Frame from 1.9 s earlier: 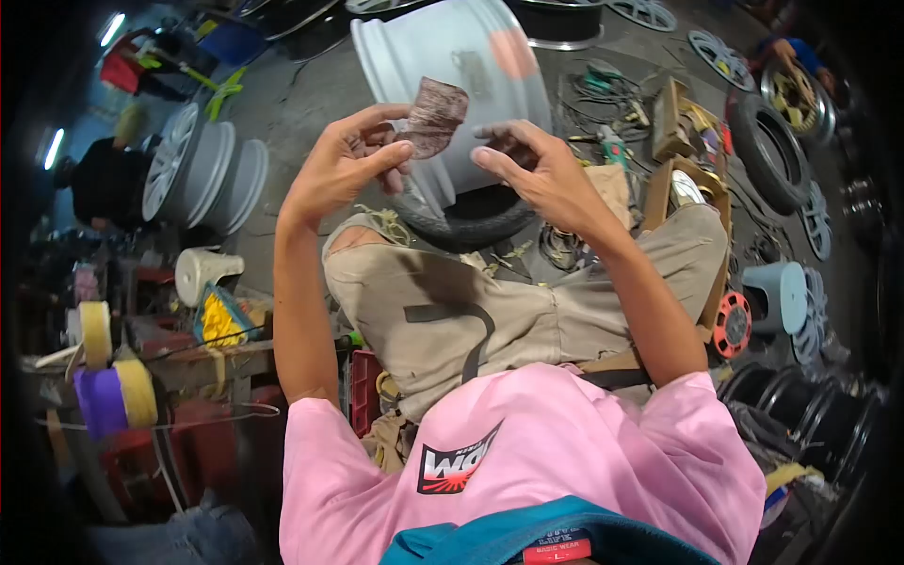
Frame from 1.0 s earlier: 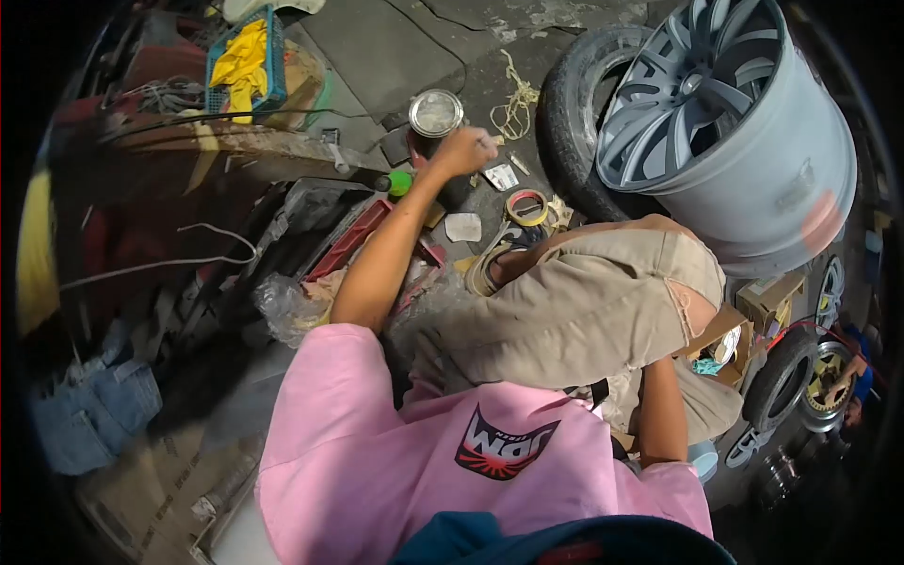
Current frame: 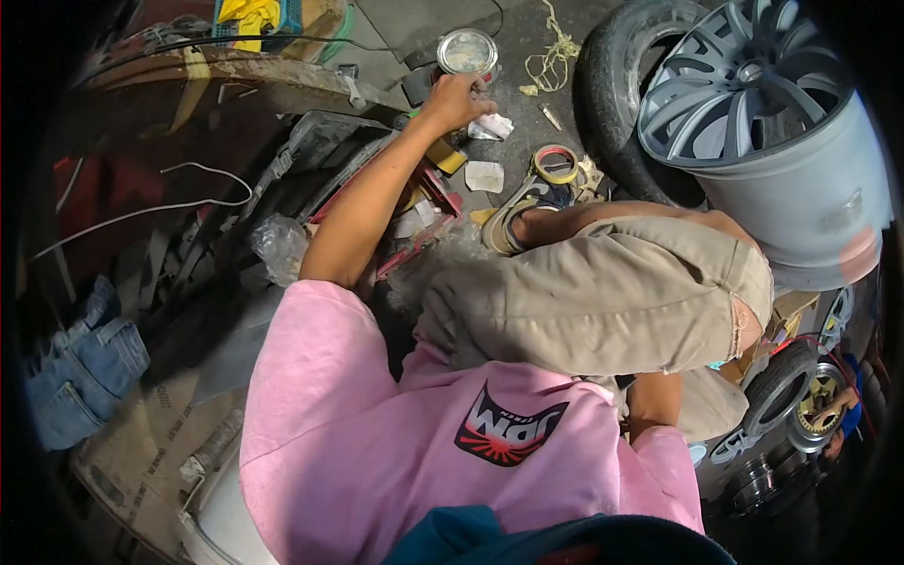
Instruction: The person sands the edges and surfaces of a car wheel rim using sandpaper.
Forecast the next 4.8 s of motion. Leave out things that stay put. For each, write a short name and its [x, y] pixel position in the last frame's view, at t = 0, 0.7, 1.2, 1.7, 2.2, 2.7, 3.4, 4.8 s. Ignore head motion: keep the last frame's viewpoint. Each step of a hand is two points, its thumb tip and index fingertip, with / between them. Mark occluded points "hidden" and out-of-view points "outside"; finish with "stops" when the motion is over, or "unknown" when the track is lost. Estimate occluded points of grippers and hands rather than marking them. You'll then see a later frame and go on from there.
reddish sandpaper piece: hidden hidden hidden hidden [747, 324] [768, 328] [782, 340] [869, 257]
white folded sandpaper scrap: [490, 127] [530, 138] [530, 138] [530, 138] hidden hidden hidden hidden
left hand: [494, 109]/[481, 93] [578, 444]/[598, 425] [671, 335]/[616, 331] [775, 297]/[751, 279] [736, 319]/[731, 306] [757, 323]/[750, 321] [787, 341]/[796, 334] unknown
right hand: [592, 216]/[599, 217] [555, 240]/[561, 242] [592, 202]/[591, 199] [637, 230]/[635, 223] [755, 341]/[743, 333] [770, 341]/[766, 327] [771, 341]/[772, 328] [853, 274]/[874, 269]

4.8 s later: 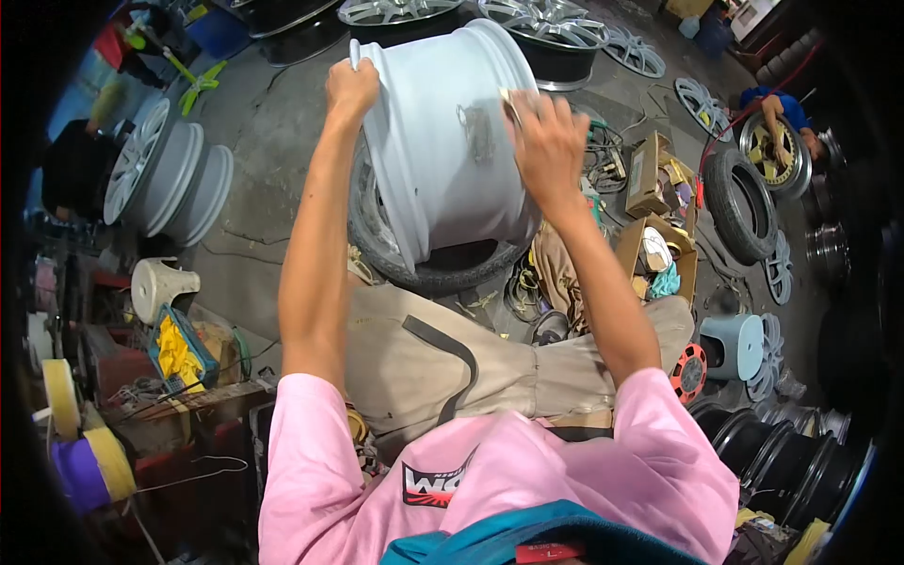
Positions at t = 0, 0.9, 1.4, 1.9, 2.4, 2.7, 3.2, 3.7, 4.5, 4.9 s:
grey primed wheel rim: [445, 141] [467, 145] [460, 135] stops
reddish sandpaper piece: [508, 105] [559, 102] [543, 97] [546, 125] [533, 76] [546, 117] [616, 120] [578, 106] [556, 95] [566, 107]
left hand: [365, 59]/[364, 70] [407, 51]/[396, 62] [391, 57]/[363, 56] [383, 40]/[374, 44] [381, 39]/[372, 43] [385, 38]/[375, 42] [374, 45]/[366, 47] [375, 41]/[365, 43] [377, 43]/[373, 44] [380, 41]/[376, 44]
right hand: [523, 130]/[521, 98] [554, 123]/[554, 92] [542, 124]/[537, 101] [554, 146]/[551, 121] [553, 96]/[540, 65] [562, 140]/[555, 107] [621, 124]/[614, 120] [568, 100]/[577, 107] [553, 90]/[572, 104] [555, 97]/[576, 114]

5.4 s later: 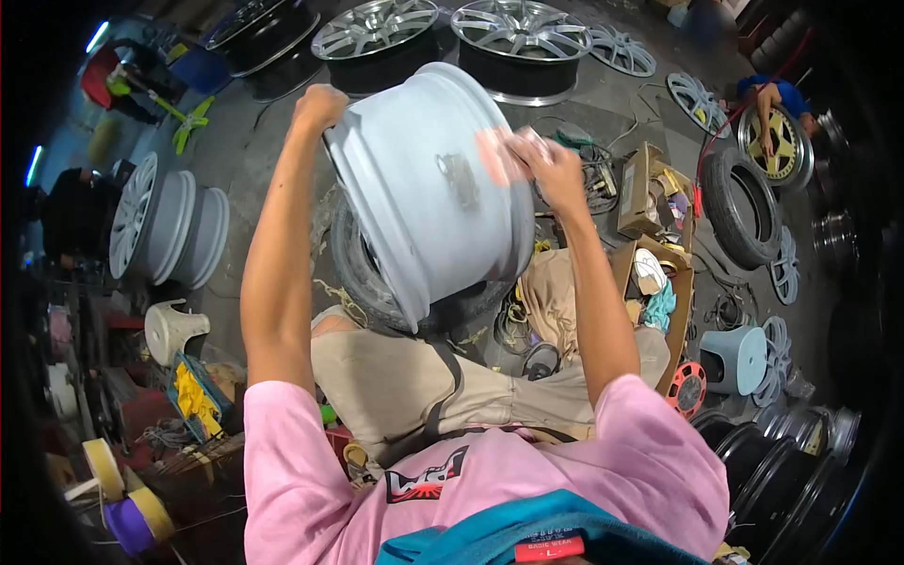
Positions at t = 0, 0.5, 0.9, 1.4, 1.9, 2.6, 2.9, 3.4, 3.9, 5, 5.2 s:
reddish sandpaper piece: [527, 145] [513, 127] [513, 139] [519, 185] [511, 124] [521, 132] [517, 179] [487, 126] [516, 162] [501, 115] [529, 176]
right hand: [517, 144]/[521, 157] [500, 125]/[509, 141] [500, 139]/[526, 158] [510, 180]/[519, 188] [499, 129]/[514, 140] [504, 135]/[514, 145] [507, 176]/[521, 184] [478, 135]/[496, 137] [501, 162]/[520, 168] [497, 122]/[496, 132] [513, 181]/[511, 186]

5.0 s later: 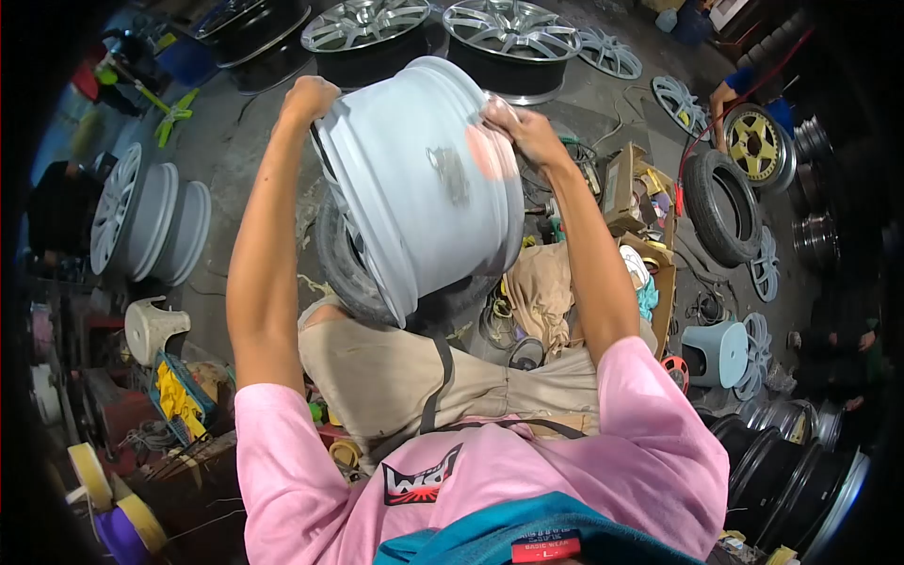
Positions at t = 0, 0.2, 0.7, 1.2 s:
reddish sandpaper piece: [497, 110] [522, 171] [514, 119] [525, 147]
right hand: [493, 117]/[491, 127] [506, 175]/[502, 181] [500, 115]/[501, 123] [510, 139]/[522, 153]

